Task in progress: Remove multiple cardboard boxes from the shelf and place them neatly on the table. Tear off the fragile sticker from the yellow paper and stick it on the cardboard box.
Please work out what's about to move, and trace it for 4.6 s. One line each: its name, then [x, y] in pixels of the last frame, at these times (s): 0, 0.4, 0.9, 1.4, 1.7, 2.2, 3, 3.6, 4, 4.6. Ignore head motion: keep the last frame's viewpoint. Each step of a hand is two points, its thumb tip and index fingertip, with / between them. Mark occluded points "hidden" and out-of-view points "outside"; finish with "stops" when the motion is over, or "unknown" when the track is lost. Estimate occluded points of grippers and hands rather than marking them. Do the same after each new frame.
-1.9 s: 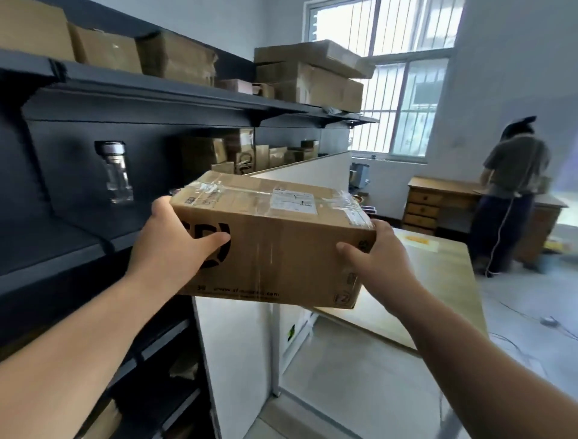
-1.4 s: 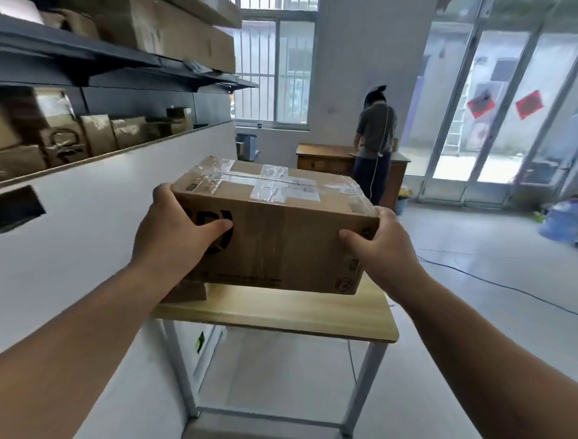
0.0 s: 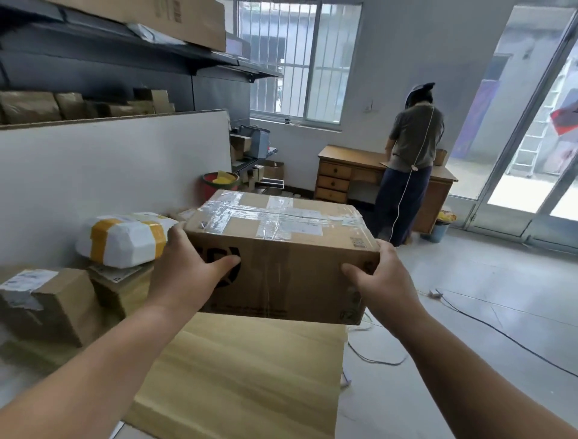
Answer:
large SF cardboard box: [282, 260] [328, 270] [296, 300] [266, 291] [263, 290] [258, 284] [266, 259] [267, 259] [261, 256] [264, 238]
left hand: [239, 253]/[193, 223] [303, 274]/[257, 256] [280, 314]/[235, 309] [242, 306]/[212, 313] [242, 307]/[214, 313] [243, 302]/[218, 310] [261, 274]/[236, 283] [262, 274]/[236, 286] [256, 270]/[234, 283] [292, 216]/[273, 205]
right hand: [342, 265]/[360, 242] [377, 263]/[381, 245] [344, 287]/[340, 273] [307, 286]/[308, 275] [305, 283]/[308, 270] [299, 275]/[301, 263] [297, 245]/[293, 236] [297, 244]/[293, 235] [293, 241]/[291, 234] [295, 219]/[295, 220]

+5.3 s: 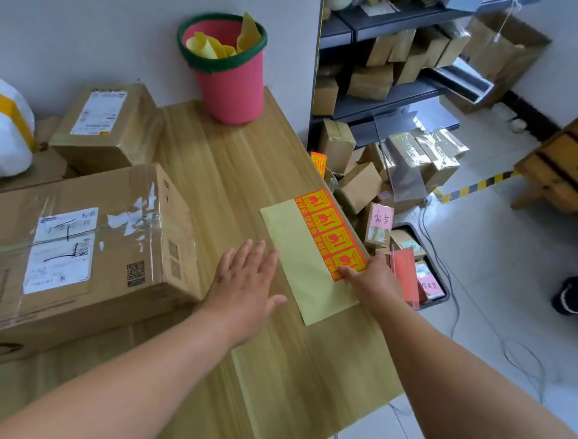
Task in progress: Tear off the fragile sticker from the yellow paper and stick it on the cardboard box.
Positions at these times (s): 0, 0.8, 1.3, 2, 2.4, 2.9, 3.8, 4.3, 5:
yellow sticker backing sheet: [312, 258] [311, 230] [236, 197] outside outside outside [84, 188] [209, 100] [287, 250]
red and yellow fragile sticker: [313, 203] [316, 175] [222, 99] [39, 160] outside [74, 178] [187, 105] [305, 83] [290, 171]
red and yellow fragile sticker: [323, 221] [324, 193] [244, 112] hidden hidden hidden hidden hidden [257, 234]
left hand: [287, 285]/[275, 236] [286, 219]/[254, 166] [129, 60]/[121, 95] outside unknown
right hand: [337, 264]/[368, 259] [357, 221]/[352, 220] [309, 167]/[295, 170] outside outside outside [186, 71]/[171, 80] [340, 52]/[326, 57] [305, 155]/[296, 156]

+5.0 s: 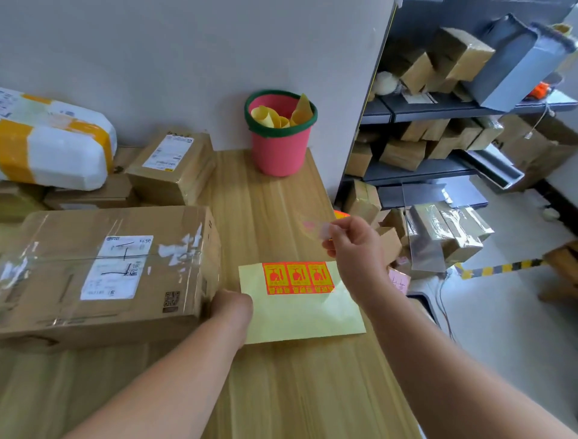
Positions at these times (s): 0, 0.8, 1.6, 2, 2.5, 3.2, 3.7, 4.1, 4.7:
yellow sticker backing sheet: [301, 303] [267, 305] stops
red and yellow fragile sticker: [316, 229] [165, 233] [130, 229] [159, 210] [167, 223] [201, 249] [201, 253] [202, 254] [205, 259]
left hand: [234, 301]/[240, 299] [145, 241]/[146, 250] [67, 231]/[59, 234] [90, 224]/[98, 226] [130, 216]/[124, 218] [158, 248]/[163, 227] [159, 252]/[165, 228] [158, 252]/[165, 228] [174, 237]/[186, 220]
right hand: [334, 227]/[326, 228] [179, 252]/[167, 260] [104, 246]/[121, 247] [142, 225]/[135, 223] [156, 206]/[155, 191] [196, 240]/[196, 242] [196, 240]/[195, 243] [195, 241]/[194, 244] [192, 242]/[189, 233]

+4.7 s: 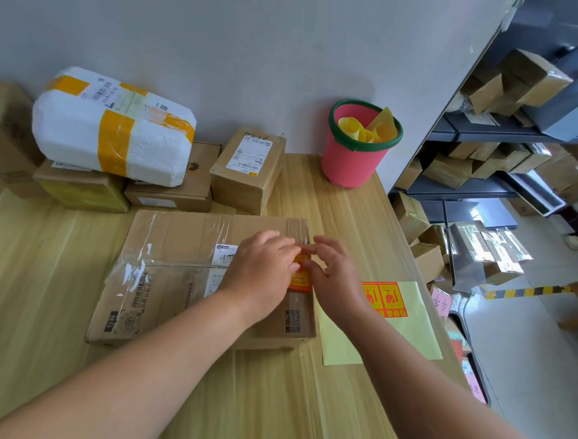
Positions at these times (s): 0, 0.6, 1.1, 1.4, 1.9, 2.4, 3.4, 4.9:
red and yellow fragile sticker: [301, 273] [293, 263] stops
small cardboard box with white label and handwriting: [248, 168] [248, 168] [248, 168] [248, 168] [248, 168] [250, 167] [183, 91] [24, 311]
left hand: [299, 256]/[302, 238] [290, 288]/[295, 253] [295, 320]/[293, 263] [282, 341]/[279, 271] [272, 250]/[257, 210] [231, 165]/[207, 145] [138, 152]/[113, 103] [145, 351]/[108, 263]
right hand: [303, 259]/[297, 249] [299, 280]/[293, 258] [299, 302]/[295, 266] [289, 325]/[298, 272] [281, 246]/[292, 222] [259, 184]/[277, 170] [178, 168]/[204, 107] [164, 330]/[168, 265]

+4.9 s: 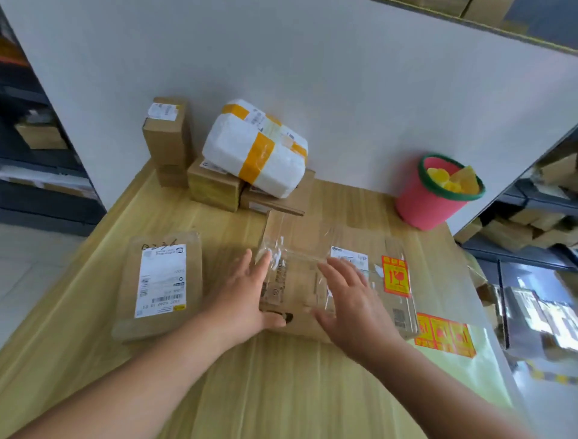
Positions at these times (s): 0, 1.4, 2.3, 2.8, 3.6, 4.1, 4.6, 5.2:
large SF cardboard box: [330, 276] [369, 218] [367, 188] [369, 194] stops
small cardboard box with white label and handwriting: [161, 283] [161, 283] [161, 283] [161, 283] [174, 285] [294, 279] [306, 288] [312, 281]
left hand: [289, 319]/[268, 245] [350, 229]/[341, 194] [343, 193]/[340, 166] [325, 218]/[313, 186] [156, 306]/[115, 287] [256, 286]/[256, 247] [306, 327]/[256, 289] [322, 304]/[283, 285]
right hand: [311, 304]/[318, 256] [405, 243]/[423, 214] [397, 207]/[413, 183] [355, 232]/[365, 202] [192, 317]/[207, 294] [298, 337]/[299, 319] [343, 293]/[351, 278] [344, 293]/[361, 265]

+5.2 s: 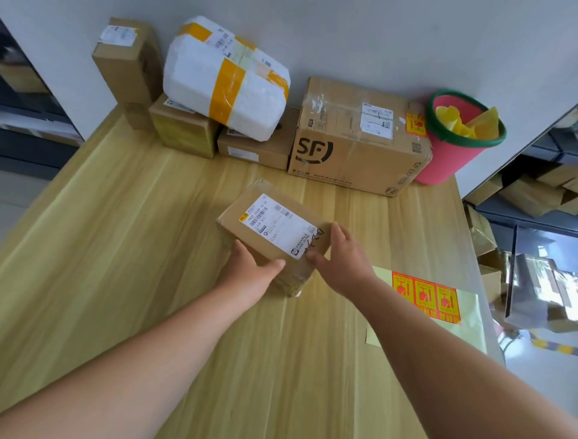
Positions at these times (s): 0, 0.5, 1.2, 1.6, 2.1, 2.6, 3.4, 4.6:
yellow sticker backing sheet: [432, 312] [432, 312] [425, 318] [450, 332] [456, 303] [445, 272] [438, 309] [426, 280]
small cardboard box with white label and handwriting: [275, 234] [301, 246] [332, 255] stops
red and yellow fragile sticker: [403, 288] [403, 288] [403, 288] [433, 305] [417, 288] [412, 256] hidden [527, 280]
left hand: [280, 257]/[244, 236] [273, 249]/[257, 214] [414, 333]/[412, 300] [448, 351]/[444, 320] [464, 282]/[455, 232] [429, 263]/[432, 256] [466, 274]/[491, 269] [383, 260]/[394, 255]
right hand: [308, 248]/[334, 219] [319, 280]/[334, 264] [471, 335]/[497, 332] [505, 362]/[514, 350] [520, 318]/[531, 303] [513, 277]/[545, 250] [475, 267]/[482, 270] [557, 286]/[553, 283]

